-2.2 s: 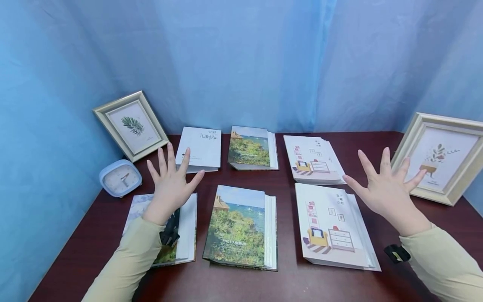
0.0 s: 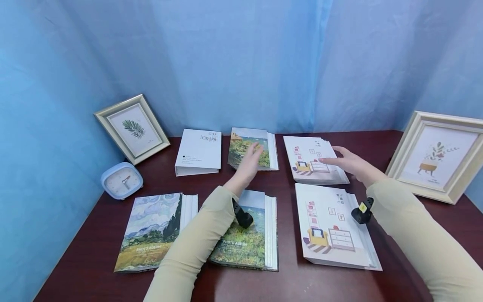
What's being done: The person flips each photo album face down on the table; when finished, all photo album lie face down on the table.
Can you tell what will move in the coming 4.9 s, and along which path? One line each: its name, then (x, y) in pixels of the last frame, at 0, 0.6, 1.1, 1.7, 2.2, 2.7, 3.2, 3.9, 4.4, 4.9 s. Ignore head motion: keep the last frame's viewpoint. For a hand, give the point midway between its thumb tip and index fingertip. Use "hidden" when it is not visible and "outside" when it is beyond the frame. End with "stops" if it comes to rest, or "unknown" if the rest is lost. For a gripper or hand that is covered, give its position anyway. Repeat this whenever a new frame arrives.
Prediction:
pink photo album with room illustration: (314, 159) (314, 159) (313, 159) (311, 156) (306, 153) (301, 151) (298, 151) (302, 147) (304, 148) (309, 147)
left hand: (264, 143) (281, 145) (296, 150) (294, 150) (293, 145) (293, 143) (290, 142) (300, 137) (304, 145) (308, 145)
right hand: (330, 152) (324, 158) (322, 160) (319, 159) (315, 156) (311, 153) (301, 154) (304, 137) (310, 136) (319, 139)

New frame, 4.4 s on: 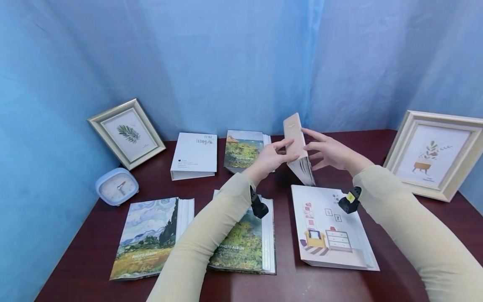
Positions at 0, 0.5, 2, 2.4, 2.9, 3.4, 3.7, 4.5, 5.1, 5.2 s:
pink photo album with room illustration: (299, 149) (304, 149) (308, 150) (308, 152) (308, 155) (310, 157) stops
left hand: (299, 146) (303, 146) (311, 159) (312, 164) (303, 168) (304, 170) (304, 170) (307, 171) (302, 165) (300, 162)
right hand: (305, 137) (314, 140) (318, 146) (323, 149) (327, 152) (335, 157) (338, 159) (340, 160) (339, 155) (337, 154)

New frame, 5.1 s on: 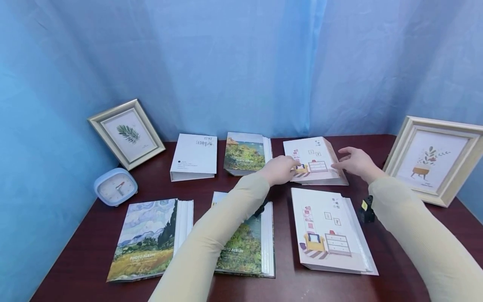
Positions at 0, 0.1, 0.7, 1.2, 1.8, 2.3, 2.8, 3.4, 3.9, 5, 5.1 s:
left hand: (302, 168) (299, 165) (279, 153) (256, 154) (246, 158) (242, 160) (241, 163) (242, 162) (243, 160) (234, 158) (236, 158)
right hand: (339, 159) (337, 157) (323, 151) (301, 151) (285, 153) (273, 155) (262, 159) stops

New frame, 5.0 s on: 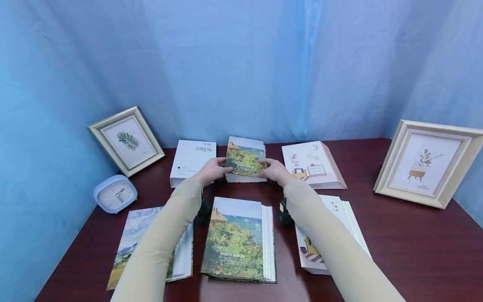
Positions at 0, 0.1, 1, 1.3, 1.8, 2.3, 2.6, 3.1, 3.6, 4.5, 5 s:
green photo album with coastal painting: (246, 159) (247, 158) (244, 152) (243, 152) (245, 152) (251, 150) (253, 150) (253, 150) (254, 150) (250, 155) (250, 158)
left hand: (234, 163) (235, 163) (236, 151) (236, 150) (243, 148) (250, 148) (250, 149) (250, 148) (252, 151) (259, 163) (263, 170)
right hand: (261, 167) (261, 166) (257, 164) (254, 163) (255, 155) (261, 141) (263, 139) (262, 141) (266, 142) (269, 156) (269, 164)

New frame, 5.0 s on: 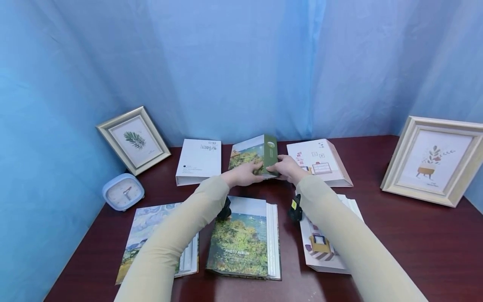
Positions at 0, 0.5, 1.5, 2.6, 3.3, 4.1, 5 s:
left hand: (268, 169) (270, 177) (267, 177) (221, 157) (190, 162) (190, 165) (190, 170)
right hand: (274, 162) (279, 164) (276, 161) (262, 155) (235, 157) (218, 168) (216, 175)

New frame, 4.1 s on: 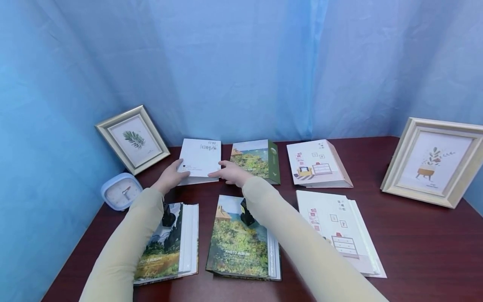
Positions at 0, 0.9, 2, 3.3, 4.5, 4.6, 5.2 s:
left hand: (189, 165) (190, 170) (188, 172) (177, 164) (195, 154) (196, 154) (202, 157)
right hand: (218, 168) (216, 175) (225, 174) (220, 175) (216, 150) stops

